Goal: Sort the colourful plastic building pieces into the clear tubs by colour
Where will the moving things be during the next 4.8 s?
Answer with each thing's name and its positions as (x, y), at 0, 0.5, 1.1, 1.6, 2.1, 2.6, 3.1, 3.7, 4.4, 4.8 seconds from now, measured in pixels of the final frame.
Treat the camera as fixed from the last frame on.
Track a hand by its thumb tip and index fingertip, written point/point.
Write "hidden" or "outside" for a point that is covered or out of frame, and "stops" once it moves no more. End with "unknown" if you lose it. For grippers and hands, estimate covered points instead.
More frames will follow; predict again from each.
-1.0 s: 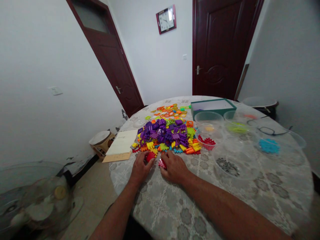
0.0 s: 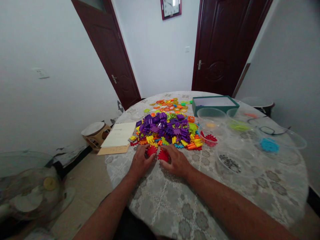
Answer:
red gear piece: (151, 151) (158, 148) (164, 150) (176, 145) (228, 136) (211, 135) stops
red toothed piece: (163, 156) (162, 157) (165, 151) (178, 146) (233, 135) hidden hidden hidden hidden hidden
orange toothed ring: hidden hidden hidden (162, 155) (164, 154) (162, 150) (165, 163) (166, 164) (205, 132) hidden
left hand: (153, 153)/(151, 146) (157, 150)/(155, 141) (160, 155)/(161, 141) (163, 159)/(164, 147) (163, 158)/(164, 159) (160, 153)/(162, 156) (163, 158)/(165, 164) (162, 153)/(166, 146) (160, 153)/(163, 147) (162, 155)/(166, 153)
right hand: (161, 162)/(160, 148) (166, 151)/(165, 157) (165, 146)/(168, 148) (177, 148)/(173, 144) (228, 137)/(225, 133) (205, 134)/(203, 130) (173, 173)/(164, 167) (174, 173)/(165, 167) (206, 134)/(204, 126) (178, 151)/(175, 148)

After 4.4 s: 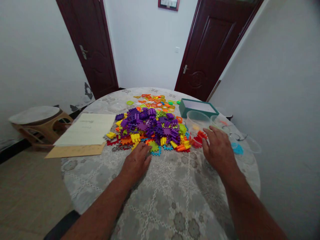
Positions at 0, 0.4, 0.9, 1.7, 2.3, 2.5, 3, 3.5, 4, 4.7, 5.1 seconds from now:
blue toothed frame pieces: (162, 150) (161, 151) (159, 159) (158, 162) (156, 159) (154, 159) (151, 158) (154, 156) (154, 158) (248, 134) (237, 149)
left hand: (149, 156)/(152, 149) (151, 158)/(154, 155) (151, 164)/(151, 163) (151, 162)/(150, 160) (151, 158)/(153, 160) (148, 155)/(149, 161) (153, 162)/(153, 158) (157, 159)/(151, 156) (158, 161)/(156, 158) (151, 152)/(149, 148) (138, 147)/(138, 144)
right hand: (204, 138)/(201, 129) (168, 153)/(165, 149) (164, 165)/(158, 161) (160, 170)/(157, 163) (160, 167)/(156, 151) (159, 167)/(155, 152) (155, 168)/(150, 156) (159, 157)/(157, 153) (156, 156)/(154, 153) (249, 136)/(249, 135) (250, 136)/(247, 133)

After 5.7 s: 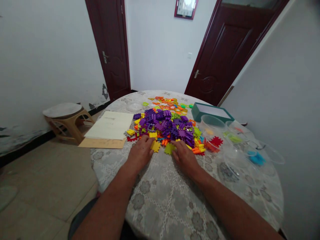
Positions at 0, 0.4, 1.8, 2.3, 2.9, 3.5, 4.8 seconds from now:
lime green gear: (170, 149) (168, 154) hidden (234, 138) stops
yellow gear: (156, 146) (156, 148) (161, 150) (168, 155) (174, 158) (213, 123) hidden
yellow ridged block: (153, 135) (153, 135) (153, 135) (153, 135) (153, 135) (153, 135) (157, 142)
bunch of yellow ridged blocks: (187, 147) (187, 147) (187, 147) (187, 147) (187, 147) (187, 147) (177, 144)
left hand: (151, 150)/(154, 140) (152, 153)/(154, 144) (159, 150)/(161, 148) (168, 155)/(168, 157) (171, 162)/(172, 162) (145, 144)/(146, 141) (153, 145)/(155, 143)
right hand: (175, 151)/(170, 142) (173, 155)/(169, 154) unknown

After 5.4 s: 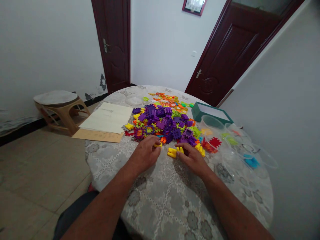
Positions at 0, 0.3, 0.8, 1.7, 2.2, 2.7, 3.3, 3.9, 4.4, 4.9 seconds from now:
yellow ridged block: (159, 145) (159, 145) (160, 144) (179, 152) (226, 122) (216, 123) hidden hidden hidden hidden
bunch of yellow ridged blocks: (175, 152) (173, 152) (176, 153) (185, 151) (235, 121) (220, 122) (209, 130) stops
pair of yellow ridged blocks: (201, 149) (201, 149) (201, 149) (201, 149) (201, 149) (201, 149) (201, 149) (189, 148) (181, 149) (178, 150)
orange ridged block: hidden (196, 153) (196, 153) (196, 153) (196, 153) (196, 153) (196, 153) (187, 155) (175, 155) (173, 157)
left hand: (158, 147)/(161, 145) (156, 147)/(162, 141) (159, 148)/(161, 140) (170, 155)/(168, 151) (169, 156)/(168, 154) (168, 155)/(167, 154) (167, 156)/(167, 154) (167, 156)/(168, 154) (167, 157)/(169, 150) (168, 159)/(172, 150)
right hand: (178, 153)/(175, 147) (174, 154)/(170, 149) (172, 157)/(173, 148) (178, 157)/(177, 145) (227, 122)/(226, 118) (213, 127)/(215, 121) (206, 145)/(204, 137) (186, 154)/(189, 142) (183, 155)/(180, 144) (179, 156)/(177, 145)

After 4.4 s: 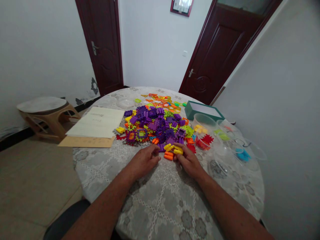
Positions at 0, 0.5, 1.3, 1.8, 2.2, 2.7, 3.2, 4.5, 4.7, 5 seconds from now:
pair of yellow ridged blocks: (174, 149) (172, 150) (173, 151) (171, 154) (171, 158) (198, 143) (210, 122) (201, 128) stops
orange ridged block: (169, 156) (167, 158) (167, 158) (167, 158) (167, 158) (167, 158) hidden (160, 154) (158, 152) (161, 152)
orange ridged connector: hidden hidden hidden hidden hidden hidden (189, 140) (185, 147) (185, 148) (174, 152)
left hand: (160, 158)/(162, 152) (161, 161)/(166, 151) (162, 163)/(168, 153) (164, 155)/(164, 156) (168, 157)/(165, 164) (167, 161)/(167, 158) unknown
right hand: (176, 155)/(173, 144) (172, 156)/(170, 146) (172, 155)/(170, 150) (171, 160)/(171, 149) (172, 164)/(169, 151) (196, 147)/(194, 139) (210, 124)/(210, 119) (188, 148)/(185, 142) (184, 149)/(181, 146) (175, 152)/(173, 149)

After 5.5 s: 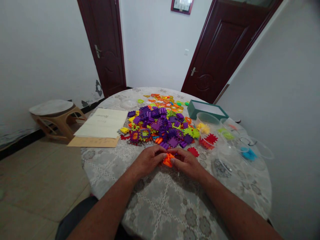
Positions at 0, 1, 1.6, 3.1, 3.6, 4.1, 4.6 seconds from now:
orange ridged block: (166, 160) (174, 154) (174, 155) (172, 162) (217, 136) (232, 144) (226, 144)
orange ridged connector: (170, 159) (177, 152) (176, 152) (175, 159) (223, 133) (235, 142) (231, 146)
small orange ridged block: (159, 141) (158, 141) (157, 142) (172, 154) (221, 131) (232, 141) (224, 142)
left hand: (166, 154)/(168, 155) (158, 150)/(162, 143) (157, 149)/(158, 147) (171, 155)/(170, 154) (167, 150)/(165, 150) (162, 148)/(162, 148) (163, 154)/(168, 148)
right hand: (170, 159)/(167, 153) (177, 153)/(174, 150) (175, 153)/(172, 149) (171, 163)/(169, 153) (220, 136)/(220, 127) (236, 141)/(235, 136) (196, 157)/(188, 149)

